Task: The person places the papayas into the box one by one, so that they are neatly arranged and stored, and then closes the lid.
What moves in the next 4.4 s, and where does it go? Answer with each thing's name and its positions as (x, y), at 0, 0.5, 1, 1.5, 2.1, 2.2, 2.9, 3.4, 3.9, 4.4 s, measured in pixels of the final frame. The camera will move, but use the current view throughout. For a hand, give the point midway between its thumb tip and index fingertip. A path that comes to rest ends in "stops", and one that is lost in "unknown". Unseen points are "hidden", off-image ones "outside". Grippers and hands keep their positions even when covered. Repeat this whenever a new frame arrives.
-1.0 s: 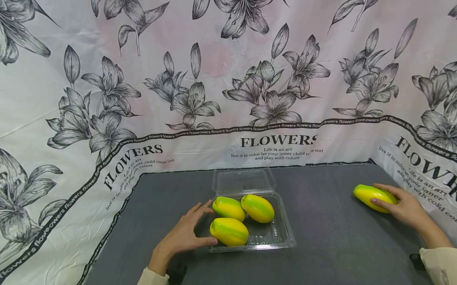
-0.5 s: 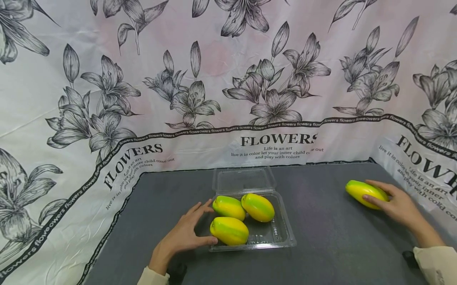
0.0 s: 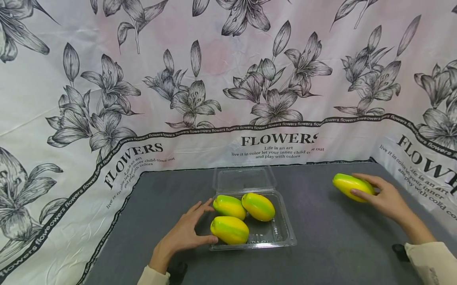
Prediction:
yellow-green papaya: (353, 188) (333, 184) (317, 187) (302, 191) (279, 204) (275, 208) (263, 223) (265, 227) stops
right hand: (354, 182) (334, 180) (319, 183) (306, 186) (283, 199) (279, 202) (265, 219) (267, 224) stops

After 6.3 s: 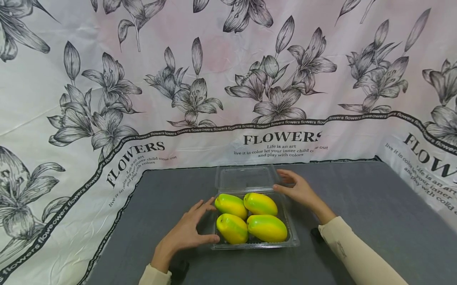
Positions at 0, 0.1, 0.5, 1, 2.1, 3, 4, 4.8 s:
right hand: (279, 178) (278, 177) (275, 174) (277, 167) (283, 160) (293, 192) (293, 208) (294, 214)

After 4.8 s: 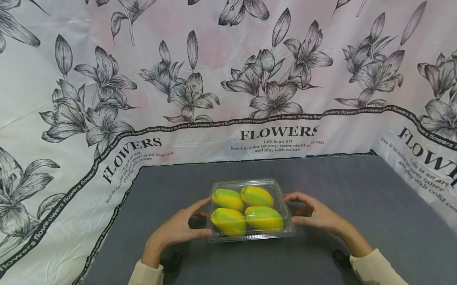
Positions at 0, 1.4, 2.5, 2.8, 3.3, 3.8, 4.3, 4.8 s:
yellow-green papaya: (264, 219) (264, 216) (262, 211) (262, 211) (262, 209) (262, 207) stops
clear plastic box with hinged lid: (249, 211) (249, 207) (247, 203) (246, 203) (247, 201) (247, 198) stops

